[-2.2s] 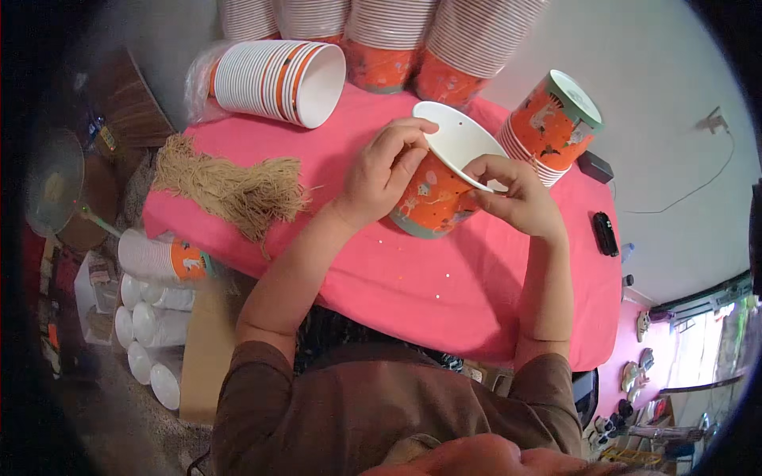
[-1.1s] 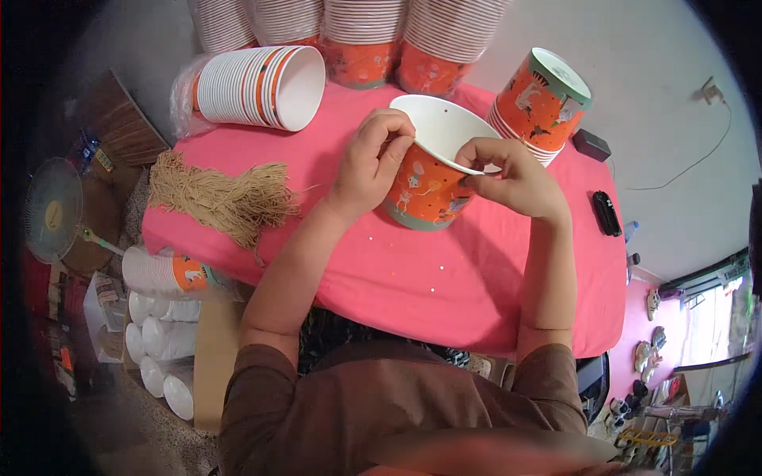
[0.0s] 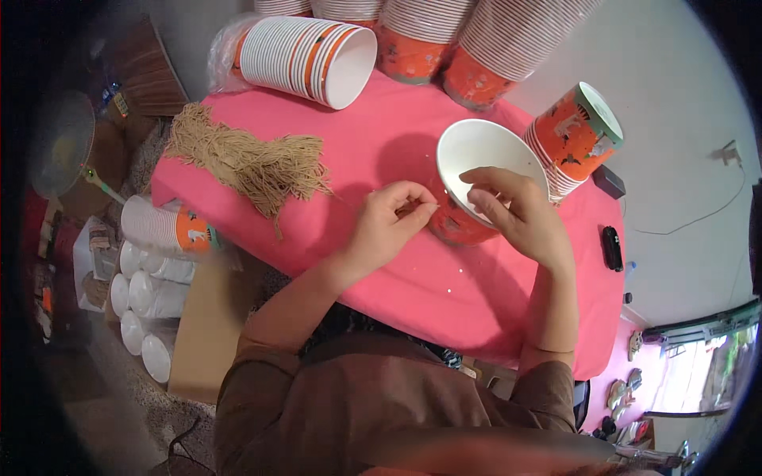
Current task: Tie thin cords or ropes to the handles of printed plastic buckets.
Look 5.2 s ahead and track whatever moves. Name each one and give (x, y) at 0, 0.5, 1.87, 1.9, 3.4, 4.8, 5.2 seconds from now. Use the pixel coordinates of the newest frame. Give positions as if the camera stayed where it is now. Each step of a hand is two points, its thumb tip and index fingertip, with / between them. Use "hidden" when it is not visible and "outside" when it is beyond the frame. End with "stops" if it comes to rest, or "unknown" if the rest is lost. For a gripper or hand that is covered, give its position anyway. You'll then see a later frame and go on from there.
thin tan cord: hidden (441, 194) (424, 192) (426, 190) (446, 173) (437, 216) (427, 218)
left hand: (429, 209)/(431, 204) (437, 200)/(428, 187) (395, 212)/(412, 205) (399, 207)/(414, 198) (432, 164)/(440, 169) (434, 185)/(434, 180) (416, 178)/(417, 177)
right hand: (479, 193)/(471, 180) (469, 193)/(464, 183) (518, 203)/(513, 187) (506, 204)/(499, 190) (474, 196)/(478, 185) (442, 180)/(449, 193) (435, 198)/(444, 176)

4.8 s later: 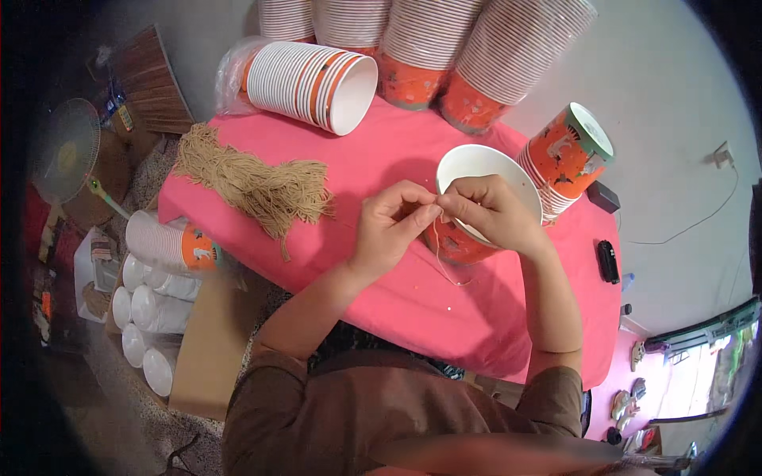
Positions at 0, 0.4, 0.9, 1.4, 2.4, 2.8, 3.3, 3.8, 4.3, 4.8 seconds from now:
thin tan cord: (437, 238) (428, 240) (428, 241) (423, 239) (443, 231) (444, 234) (458, 230) (451, 227) (443, 235) (424, 207)
left hand: (434, 209)/(434, 205) (417, 203)/(418, 202) (426, 212)/(423, 208) (420, 202)/(421, 201) (427, 206)/(431, 206) (431, 205)/(437, 204) unknown
right hand: (441, 205)/(448, 216) (435, 221)/(443, 202) (440, 205)/(442, 206) (439, 204)/(441, 197) (458, 200)/(459, 196) (459, 200)/(459, 195) (466, 198)/(466, 202) (468, 191)/(465, 191) (451, 189)/(455, 179) (438, 214)/(444, 199)

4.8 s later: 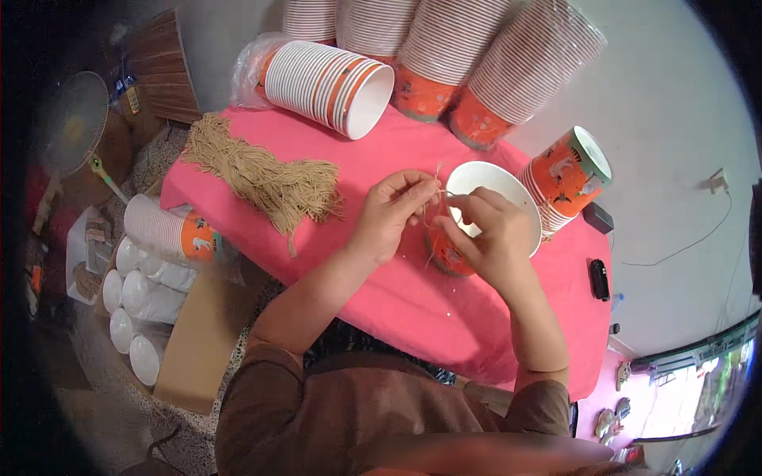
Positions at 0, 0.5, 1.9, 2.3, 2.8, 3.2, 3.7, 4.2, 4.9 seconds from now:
orange printed bucket: (483, 217) (483, 217) (490, 212) (502, 211) (505, 211) (505, 213) (499, 212) (500, 204) (499, 202)
thin tan cord: (436, 214) (449, 218) (461, 242) (446, 258) (450, 267) (442, 267) (425, 257) (506, 216) (478, 221)
left hand: (428, 183)/(436, 183) (444, 215)/(450, 207) (458, 212)/(455, 210) (469, 205)/(469, 204) (464, 216)/(472, 220) (465, 209)/(461, 214) (454, 192)/(450, 195) (422, 172)/(435, 172) (459, 229)/(454, 229)
right hand: (449, 221)/(457, 208) (467, 214)/(471, 204) (482, 339)/(481, 339) (420, 340)/(416, 335) (433, 337)/(434, 330) (425, 349)/(424, 339) (435, 341)/(439, 333) (530, 210)/(521, 198) (483, 244)/(481, 191)

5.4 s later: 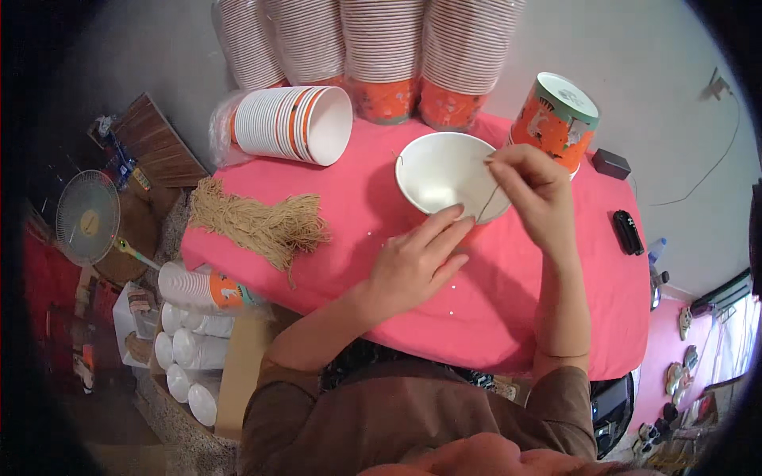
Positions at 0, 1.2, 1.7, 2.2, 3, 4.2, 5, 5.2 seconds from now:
orange printed bucket: (451, 190) (470, 197) (487, 208) (485, 209) (483, 211) (468, 210) (448, 209) (438, 210)
thin tan cord: (489, 199) (469, 243) (523, 195) (512, 197) (509, 198) (471, 198) (420, 227) (433, 226)
left hand: (465, 257)/(465, 231) (415, 262)/(423, 247) (418, 264)/(426, 253) (421, 267)/(431, 257) (421, 269)/(432, 258) (422, 249)/(429, 232) (364, 216)/(366, 218) (370, 204)/(370, 203)
right hand: (496, 166)/(491, 164) (478, 250)/(480, 248) (476, 260)/(486, 259) (473, 261)/(483, 261) (469, 262)/(480, 263) (460, 267)/(457, 256) (491, 216)/(485, 204) (481, 215)/(475, 206)

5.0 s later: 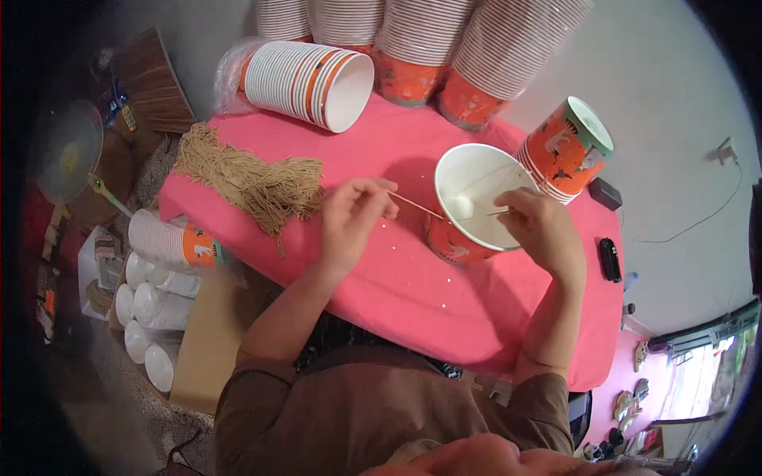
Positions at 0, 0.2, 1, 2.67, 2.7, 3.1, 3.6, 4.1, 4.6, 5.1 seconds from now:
orange printed bucket: (479, 203) (475, 203) (463, 211) stops
thin tan cord: (438, 215) (457, 217) (442, 192) (441, 208) (441, 208) (441, 208) (430, 208) (439, 205) (444, 204) (446, 206)
left hand: (383, 192)/(384, 195) (398, 180)/(396, 180) (436, 196)/(445, 200) (431, 207)/(431, 202) (430, 205)/(431, 201) (427, 197)/(430, 199) (418, 201)/(410, 210) (421, 200)/(427, 207) (425, 201)/(428, 203) (419, 200)/(423, 202)
right hand: (508, 219)/(504, 207) (503, 216)/(500, 206) (466, 211)/(459, 194) (448, 196)/(451, 204) (448, 196)/(452, 205) (445, 207)/(449, 207) (444, 216)/(445, 205) (454, 204)/(457, 199) (466, 202)/(465, 198) (474, 202)/(474, 199)

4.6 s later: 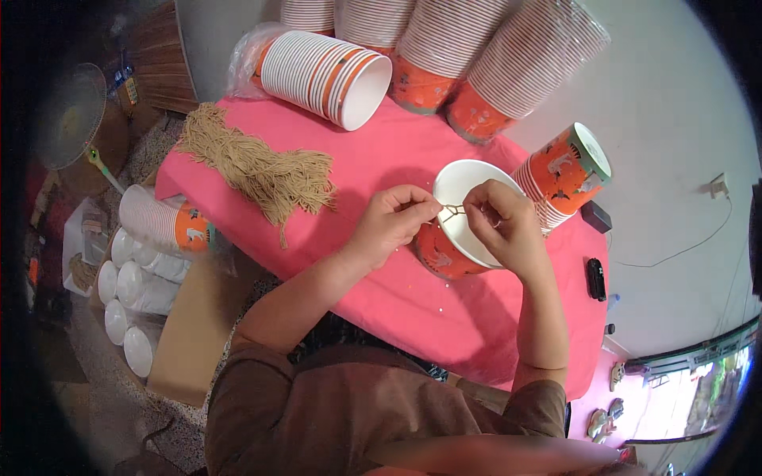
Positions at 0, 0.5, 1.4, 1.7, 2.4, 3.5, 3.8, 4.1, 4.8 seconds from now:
left hand: (435, 206)/(438, 208) (429, 204)/(432, 207) (441, 221)/(440, 222) (442, 223)/(439, 222) (445, 226)/(445, 226) (449, 218)/(453, 215) (441, 212)/(447, 207) (452, 212)/(455, 204) (431, 208)/(427, 204)
right hand: (475, 211)/(474, 206) (481, 212)/(482, 209) (473, 217)/(475, 213) (476, 220)/(469, 210) (474, 221)/(472, 222) (478, 216)/(475, 218) (477, 210)/(478, 212) (476, 211)/(476, 211) (479, 198)/(486, 191)

